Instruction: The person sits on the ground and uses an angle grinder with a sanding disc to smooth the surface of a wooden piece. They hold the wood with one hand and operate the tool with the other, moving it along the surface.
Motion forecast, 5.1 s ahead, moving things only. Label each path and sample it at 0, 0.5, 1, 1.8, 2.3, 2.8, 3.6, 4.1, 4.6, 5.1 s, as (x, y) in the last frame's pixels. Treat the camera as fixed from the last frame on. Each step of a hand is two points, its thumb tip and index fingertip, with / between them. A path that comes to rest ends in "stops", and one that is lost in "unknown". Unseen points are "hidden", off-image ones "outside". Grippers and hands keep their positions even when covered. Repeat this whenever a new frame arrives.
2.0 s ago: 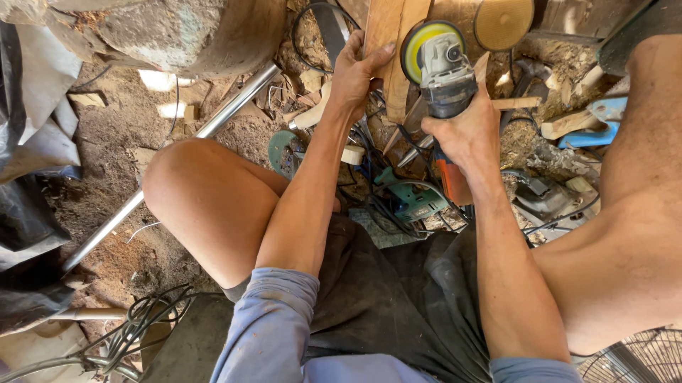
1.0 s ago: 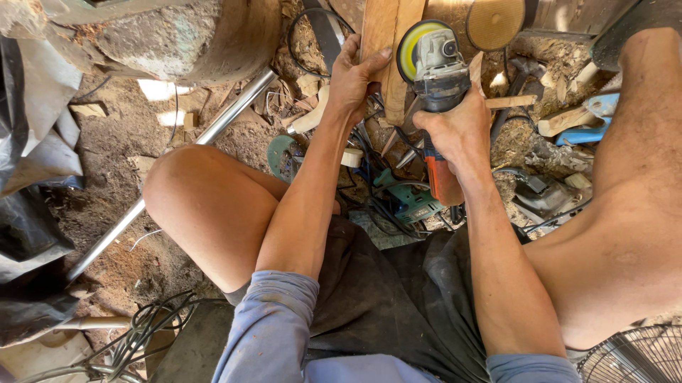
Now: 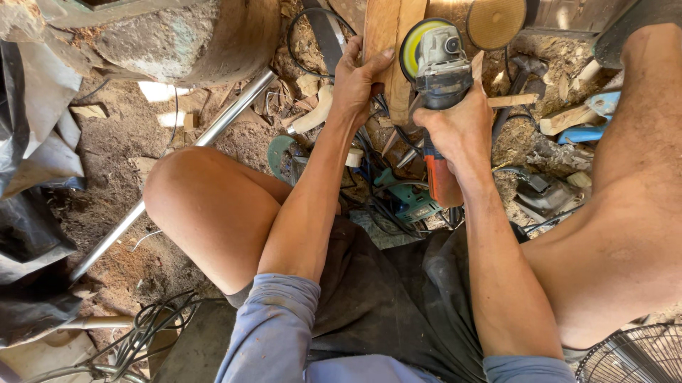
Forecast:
angle grinder with yellow sanding disc: (444, 94) (496, 88) (467, 95) (447, 98) (449, 97) (446, 97) (447, 94) (499, 81) (487, 86) (531, 82)
curved carved wooden piece: (391, 32) (367, 42) (388, 35) (386, 42) (387, 40) (391, 38) (393, 37) (373, 36) (348, 36) (388, 29)
left hand: (390, 52)/(376, 36) (349, 47)/(366, 46) (384, 50)/(371, 42) (388, 52)/(373, 39) (387, 52)/(374, 40) (389, 52)/(375, 40) (393, 52)/(378, 39) (354, 43)/(372, 39) (348, 39)/(379, 44) (364, 42)/(352, 37)
right hand: (419, 115)/(442, 88) (461, 102)/(485, 75) (438, 118)/(464, 89) (425, 122)/(453, 92) (424, 122)/(455, 90) (422, 121)/(451, 91) (421, 117)/(445, 90) (462, 95)/(481, 70) (455, 102)/(467, 89) (496, 89)/(514, 75)

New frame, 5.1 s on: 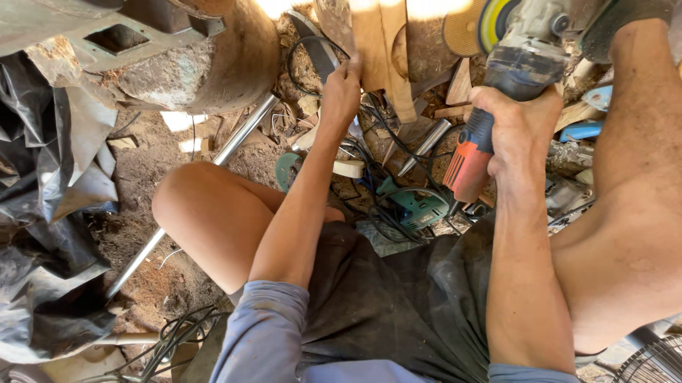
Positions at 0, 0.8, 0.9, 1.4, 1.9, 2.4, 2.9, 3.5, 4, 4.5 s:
angle grinder with yellow sanding disc: (514, 83) (566, 83) (573, 82) (573, 97) (556, 95) (482, 100) (450, 107) (452, 110) (475, 107) (546, 96)
curved carved wooden piece: (379, 43) (368, 45) (377, 37) outside (385, 19) (389, 52) (390, 59) (393, 63) (396, 65) (402, 72)
left hand: (356, 57)/(346, 54) (380, 33)/(387, 31) (384, 25)/(379, 26) (443, 28)/outside (419, 52)/(425, 44) (386, 69)/(363, 64) (381, 69)/(369, 57) (386, 72)/(368, 62) (387, 72)/(373, 60) (380, 59)/(417, 31)
right hand: (478, 92)/(496, 78) (533, 81)/(558, 70) (541, 81)/(567, 70) (540, 95)/(562, 84) (525, 95)/(542, 90) (455, 122)/(468, 102) (428, 134)/(457, 103) (432, 136)/(453, 104) (449, 128)/(467, 93) (514, 105)/(529, 94)

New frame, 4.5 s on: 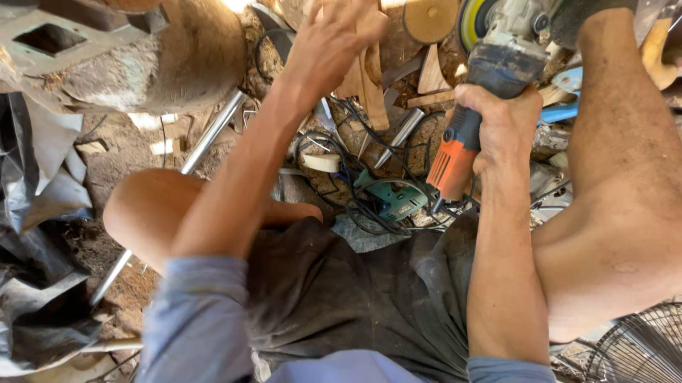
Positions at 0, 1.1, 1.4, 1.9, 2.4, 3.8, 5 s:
angle grinder with yellow sanding disc: (494, 81) (536, 101) (463, 88) (418, 92) stops
curved carved wooden piece: (362, 62) (344, 59) (366, 71) (366, 84) stops
left hand: (339, 49)/(372, 18) outside (361, 73)/(355, 45) (351, 58)/(351, 50) (354, 60)/(356, 51) (356, 61)/(358, 52) (359, 62)/(358, 51)
right hand: (464, 92)/(479, 79) (499, 107)/(520, 90) (429, 113)/(445, 93) (391, 113)/(420, 81) (387, 112)/(414, 83) (389, 111)/(421, 80) (391, 112)/(424, 82)

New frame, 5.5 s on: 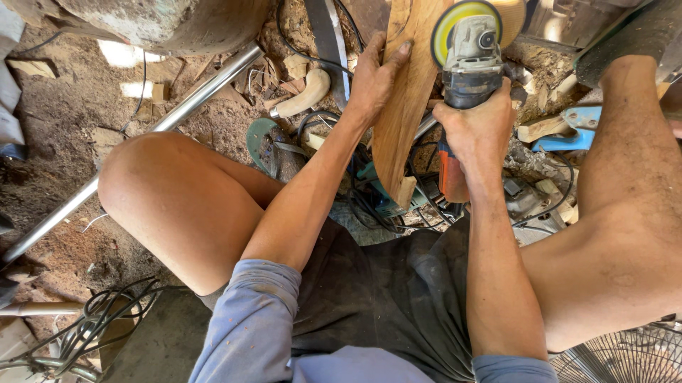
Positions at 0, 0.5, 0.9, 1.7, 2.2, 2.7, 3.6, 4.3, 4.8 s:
angle grinder with yellow sanding disc: (469, 90) (515, 84) (472, 88) (470, 88) (473, 85) (489, 82) (472, 91) stops
right hand: (437, 104)/(478, 80) (474, 99)/(502, 73) (441, 105)/(479, 81) (437, 105)/(478, 81) (437, 101)/(478, 80) (455, 100)/(490, 72) (443, 109)/(480, 85) stops

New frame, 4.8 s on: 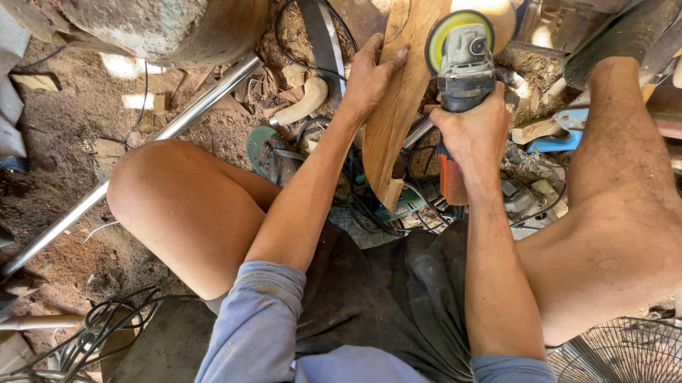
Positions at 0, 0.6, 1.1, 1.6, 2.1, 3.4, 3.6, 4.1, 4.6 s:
angle grinder with yellow sanding disc: (465, 94) (468, 92) (470, 88) (473, 88) (490, 86) (478, 88) (486, 93) (470, 91) (468, 92)
left hand: (406, 51)/(400, 40) (407, 52)/(403, 41) (412, 51)/(401, 37) (412, 51)/(399, 38) (410, 54)/(403, 46) (413, 53)/(406, 43) (405, 46)/(396, 38) (407, 36)/(398, 26) (406, 38)/(398, 28)
right hand: (435, 111)/(472, 90) (435, 108)/(477, 86) (439, 105)/(484, 84) (442, 103)/(482, 81) (457, 102)/(481, 79) (448, 105)/(477, 81) (444, 110)/(486, 80) (438, 110)/(480, 88) (437, 111)/(477, 88)

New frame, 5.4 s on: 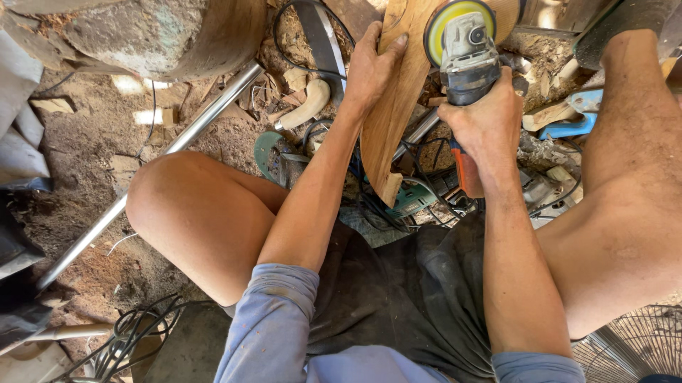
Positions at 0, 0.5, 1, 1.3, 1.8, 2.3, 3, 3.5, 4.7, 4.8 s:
angle grinder with yellow sanding disc: (470, 85) (472, 85) (478, 86) (476, 84) (478, 83) (477, 80) (478, 81) (479, 91) (475, 85) (444, 80)
curved carved wooden piece: (403, 72) (405, 73) (409, 75) (409, 73) (410, 74) (410, 71) (412, 71) (410, 83) (407, 84) (376, 91)
left hand: (405, 39)/(396, 31) (407, 37)/(394, 27) (407, 39)/(395, 37) (408, 40)/(395, 37) (410, 44)/(397, 35) (410, 43)/(396, 34) (414, 40)/(395, 30) (409, 49)/(390, 36) (397, 52)/(394, 42) (372, 56)/(367, 48)
right hand: (441, 107)/(481, 79) (439, 105)/(482, 77) (446, 102)/(485, 74) (446, 102)/(477, 79) (446, 102)/(461, 86) (445, 101)/(463, 84) (447, 105)/(483, 79) (443, 106)/(475, 76) (442, 102)/(454, 77) (425, 106)/(442, 84)

